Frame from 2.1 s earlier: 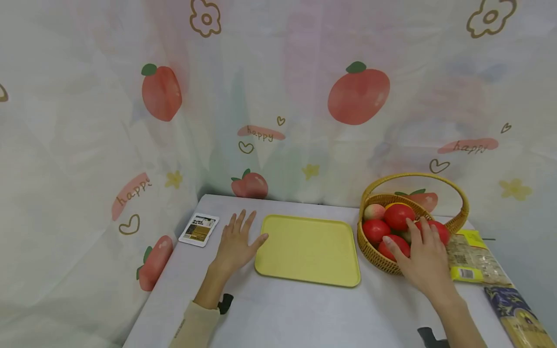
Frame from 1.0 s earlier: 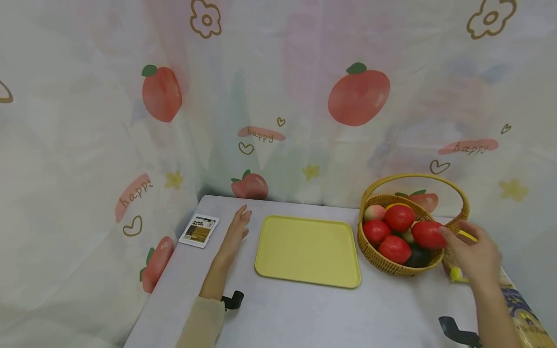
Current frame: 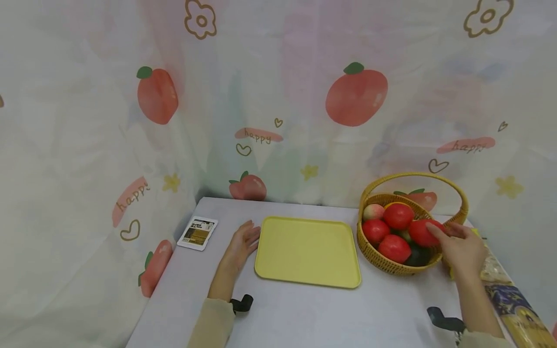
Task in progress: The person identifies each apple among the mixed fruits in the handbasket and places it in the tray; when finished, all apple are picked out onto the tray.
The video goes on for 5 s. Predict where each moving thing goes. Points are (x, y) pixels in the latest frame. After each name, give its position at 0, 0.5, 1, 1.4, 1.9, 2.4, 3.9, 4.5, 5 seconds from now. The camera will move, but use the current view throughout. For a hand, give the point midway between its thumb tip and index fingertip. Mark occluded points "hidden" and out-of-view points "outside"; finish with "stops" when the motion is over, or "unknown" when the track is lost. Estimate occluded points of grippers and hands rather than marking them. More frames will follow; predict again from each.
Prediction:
red apple: (425, 232) (421, 233) (420, 235) (424, 237) (418, 230) (403, 222) (338, 209) (319, 208) (307, 208)
left hand: (262, 223) (264, 227) (266, 237) stops
right hand: (449, 224) (443, 226) (441, 222) (445, 222) (440, 219) (424, 214) (356, 200) (336, 199) (323, 200)

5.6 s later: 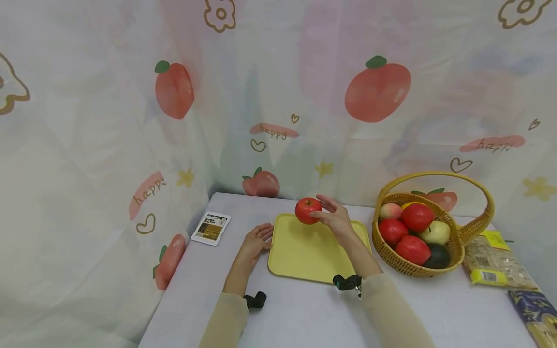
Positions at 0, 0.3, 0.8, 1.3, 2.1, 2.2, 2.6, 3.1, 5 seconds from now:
red apple: (308, 211) (301, 213) (294, 218) (294, 222) stops
right hand: (324, 203) (317, 206) (308, 211) (307, 216) (321, 208) (324, 206) (336, 200) (361, 199) unknown

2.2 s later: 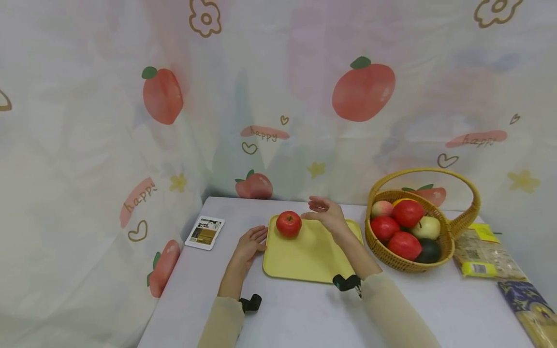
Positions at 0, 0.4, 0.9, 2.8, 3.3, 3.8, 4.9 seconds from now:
right hand: (316, 206) (328, 199) (352, 197) unknown

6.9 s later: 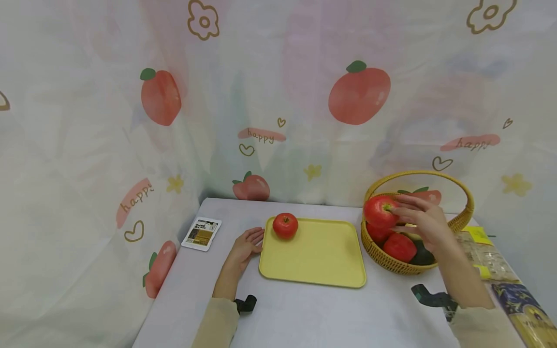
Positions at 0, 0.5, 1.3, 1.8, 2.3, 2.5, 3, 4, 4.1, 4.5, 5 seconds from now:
red apple: (381, 211) (364, 212) (341, 213) (329, 217) (322, 220) (321, 222) (317, 226) stops
right hand: (402, 201) (383, 202) (359, 204) (346, 207) (340, 211) (338, 213) (333, 217) (349, 203) (351, 203) (365, 202) (385, 205)

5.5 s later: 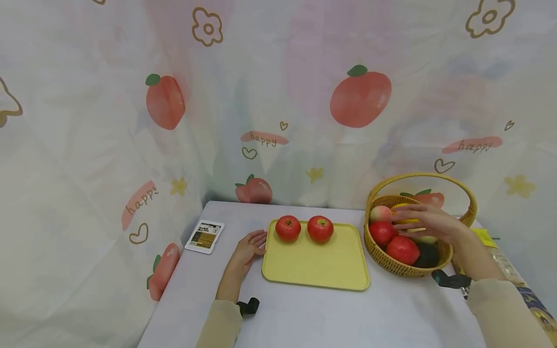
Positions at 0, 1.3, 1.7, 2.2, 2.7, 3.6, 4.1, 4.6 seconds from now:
red apple: (403, 250) (403, 250) (403, 250) (404, 249) (404, 248) (399, 238) (384, 230) (359, 231)
right hand: (405, 212) (406, 235) (411, 235) (410, 233) (410, 232) (410, 223) (399, 217) (376, 217)

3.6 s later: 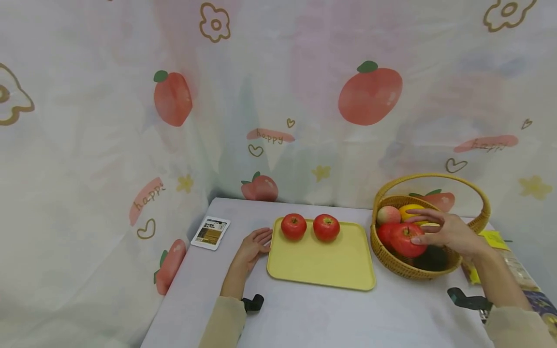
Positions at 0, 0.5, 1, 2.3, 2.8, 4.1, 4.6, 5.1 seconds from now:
red apple: (408, 240) (393, 231) (368, 232) (325, 233) (311, 237) (295, 249) stops
right hand: (419, 224) (408, 217) (384, 218) (340, 222) (325, 226) (309, 236) (310, 236) (315, 232)

